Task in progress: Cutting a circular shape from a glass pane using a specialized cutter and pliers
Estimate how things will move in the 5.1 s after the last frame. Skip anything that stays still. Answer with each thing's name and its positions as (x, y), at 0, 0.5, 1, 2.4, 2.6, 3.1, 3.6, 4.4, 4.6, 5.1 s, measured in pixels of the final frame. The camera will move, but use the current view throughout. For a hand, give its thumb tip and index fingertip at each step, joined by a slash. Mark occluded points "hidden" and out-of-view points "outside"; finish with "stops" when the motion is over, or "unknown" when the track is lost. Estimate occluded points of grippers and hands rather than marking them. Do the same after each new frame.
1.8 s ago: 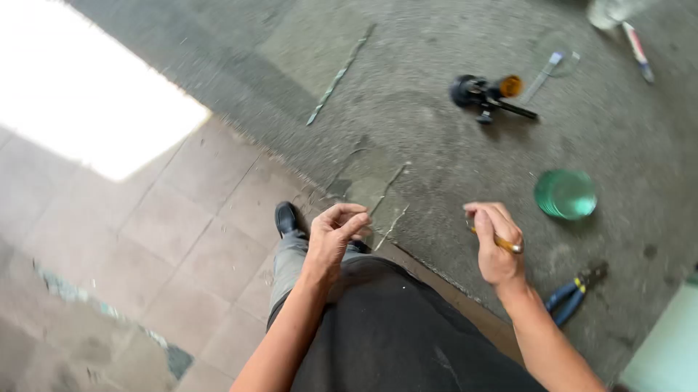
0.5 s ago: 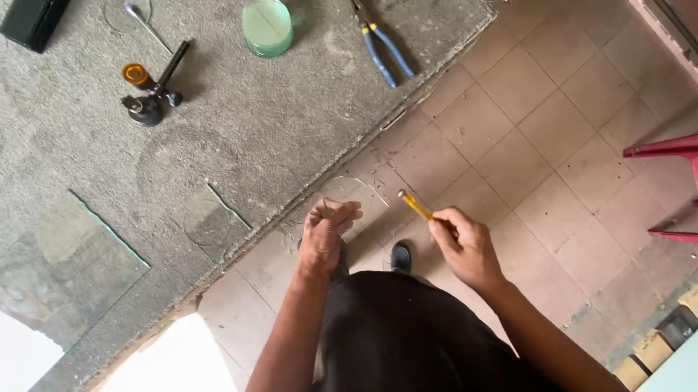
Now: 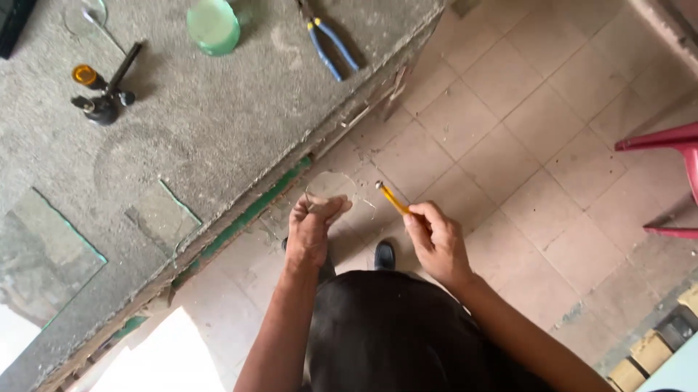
yellow pen-style glass cutter: (397, 204) (407, 209) (331, 205) (246, 185) (224, 187) (233, 194) (236, 207) (303, 211) (299, 222) (332, 216)
small round clear glass piece: (333, 195) (253, 164) (245, 117) stops
small round clear glass piece: (161, 218) (161, 218) (147, 213) (145, 216) (145, 216) (143, 217) (169, 200) (214, 202) (233, 206) (257, 207)
left hand: (341, 197)/(330, 202) (247, 166)/(247, 168) (168, 191)/(147, 191) (217, 287)/(218, 290) (212, 287)/(210, 291) (152, 235)/(141, 238) (152, 209)/(155, 212) (226, 209)/(226, 213) (233, 208)/(235, 212) (251, 206)/(249, 210)
right hand: (408, 217)/(408, 213) (408, 224)/(411, 237) (316, 219)/(322, 222) (192, 209)/(187, 208) (168, 218)/(166, 217) (174, 218)/(177, 216) (178, 225)/(187, 222) (291, 213)/(288, 222) (286, 226)/(285, 234) (329, 226)/(325, 232)

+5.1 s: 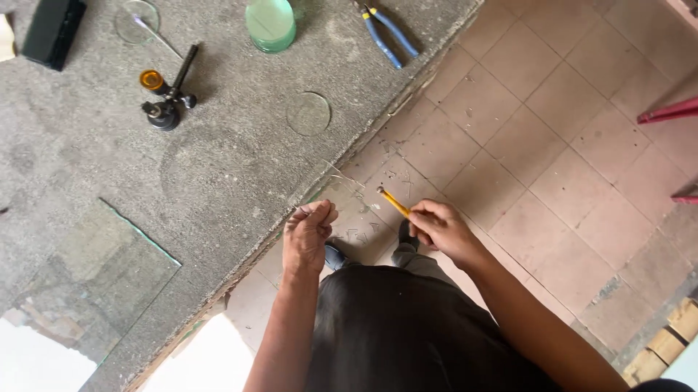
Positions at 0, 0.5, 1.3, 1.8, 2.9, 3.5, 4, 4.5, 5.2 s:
yellow pen-style glass cutter: (399, 206) (401, 190) (385, 177) (368, 185) (276, 56) stops
blue-handled pliers: (382, 28) (382, 28) (382, 28) (382, 28) (377, 23) (354, 227) (330, 228) (333, 229) (376, 204)
small round clear glass piece: (340, 200) (340, 194) (332, 199) (303, 215) (272, 194) (285, 196) stops
left hand: (327, 201)/(325, 205) (337, 197)/(335, 203) (330, 199)/(332, 206) (294, 217)/(293, 219) (268, 196)/(256, 195) (287, 200)/(251, 186) (286, 198)/(253, 179) (287, 198)/(253, 178) (286, 197)/(258, 187)
right hand: (411, 214)/(406, 220) (415, 202)/(411, 197) (396, 191)/(397, 186) (380, 204)/(376, 190) (384, 55)/(396, 42) (373, 248)/(362, 246) (348, 248)/(343, 245) (352, 253)/(352, 253) (382, 234)/(381, 232)

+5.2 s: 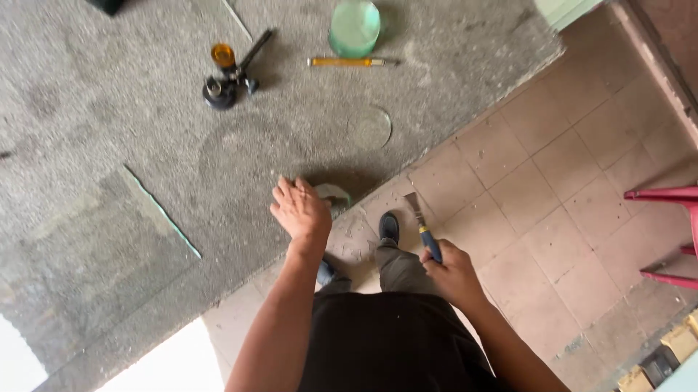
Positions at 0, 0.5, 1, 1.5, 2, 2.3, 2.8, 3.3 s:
blue-handled pliers: (425, 232) (476, 83) (472, 59) stops
small round clear glass piece: (370, 127) (370, 127) (376, 141) (365, 134) (367, 25) hidden hidden hidden
small round clear glass piece: (329, 201) (363, 145) (367, 138) (363, 132) (364, 23) stops
long rectangular glass pane: (82, 272) (82, 272) (82, 272) (82, 272) (82, 272) (82, 272) outside (47, 300)
left hand: (329, 205)/(304, 189) (358, 141)/(343, 136) (368, 139)/(335, 126) (357, 131)/(345, 140) (339, 143)/(329, 154) (345, 219)/(337, 223) (191, 267)/(188, 271) outside
right hand: (426, 263)/(424, 261) (475, 105)/(480, 107) (433, 110)/(432, 89) (379, 152)/(364, 113) (374, 58)/outside (351, 46)/(353, 0) (284, 134)/(284, 135) (253, 202)/(250, 198)

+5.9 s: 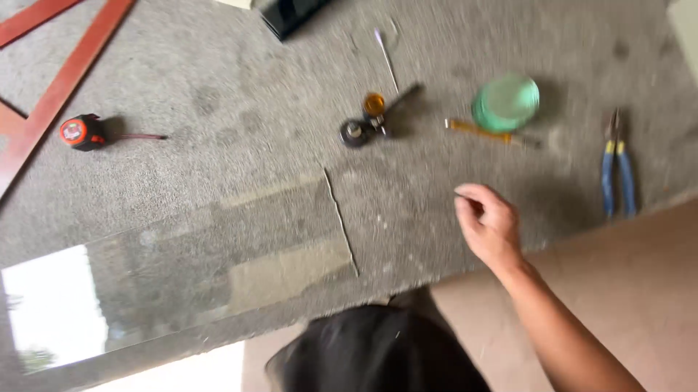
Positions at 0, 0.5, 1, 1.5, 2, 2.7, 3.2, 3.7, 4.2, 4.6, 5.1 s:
black circle cutter with orange knob: (372, 120) (375, 131) (362, 166) (344, 245) (331, 218) (327, 206) (329, 211) (329, 210) (331, 204) (331, 200) (310, 198)
right hand: (460, 199)/(457, 192) (397, 124)/(395, 118) (373, 179)/(373, 180) (360, 249)/(361, 248) (361, 216)/(365, 212) (375, 186)/(376, 186) (383, 191)/(384, 189) (386, 187)/(384, 186) (384, 182)/(382, 182) (383, 179)/(379, 183) (303, 199)/(306, 182)

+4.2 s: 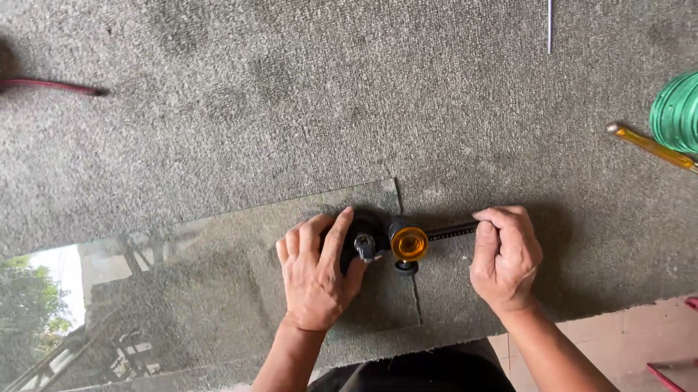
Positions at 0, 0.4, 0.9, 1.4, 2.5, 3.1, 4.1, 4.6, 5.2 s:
black circle cutter with orange knob: (395, 240) (398, 236) (375, 249) (380, 238) (397, 233) stops
white swab with purple tip: (550, 26) (550, 26) (550, 26) (550, 26) (512, 6) (460, 193) (362, 205) (363, 274) (419, 265)
left hand: (365, 257)/(348, 210) (379, 255)/(348, 207) (372, 253)/(354, 208) (374, 251)/(354, 208) (232, 254)/(166, 244) (252, 239)/(189, 230) (229, 248)/(151, 243) (235, 243)/(154, 236) (233, 244)/(154, 238)
right hand: (489, 224)/(479, 217) (489, 219)/(476, 219) (378, 275)/(387, 249) (351, 233)/(380, 232) (532, 66)/(527, 78) (490, 185)/(489, 199) (423, 229)/(420, 240) (385, 311)/(381, 311) (439, 303)/(428, 298)

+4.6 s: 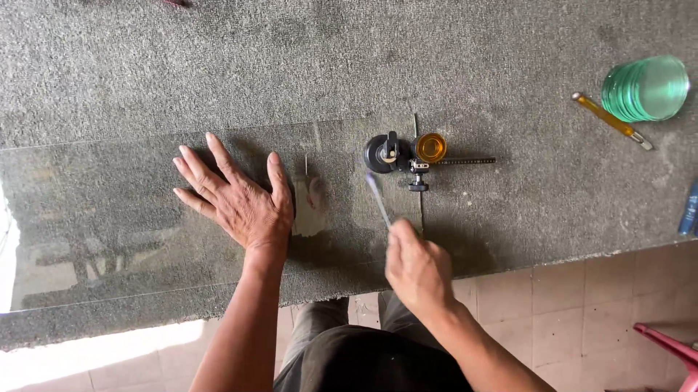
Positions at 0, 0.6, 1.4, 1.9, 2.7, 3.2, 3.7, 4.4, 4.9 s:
black circle cutter with orange knob: (414, 156) (414, 156) (414, 156) (424, 149) (411, 171) (373, 174) (354, 204) (375, 160) (418, 135)
white swab with purple tip: (380, 201) (426, 203) outside stops
left hand: (275, 155)/(207, 134) (274, 154)/(207, 135) (282, 155)/(212, 139) (299, 130)/(251, 111) (272, 165)/(202, 147) (151, 186)/(78, 186) (173, 162)/(84, 169) (178, 164)/(88, 168) (181, 162)/(91, 162)
right hand: (395, 238)/(391, 239) (441, 237)/(431, 233) (524, 66)/(526, 57) (479, 165)/(491, 165) (464, 200)/(471, 206) (369, 225)/(378, 231) (372, 210)/(315, 180) (340, 175)/(312, 97) (443, 122)/(481, 69)

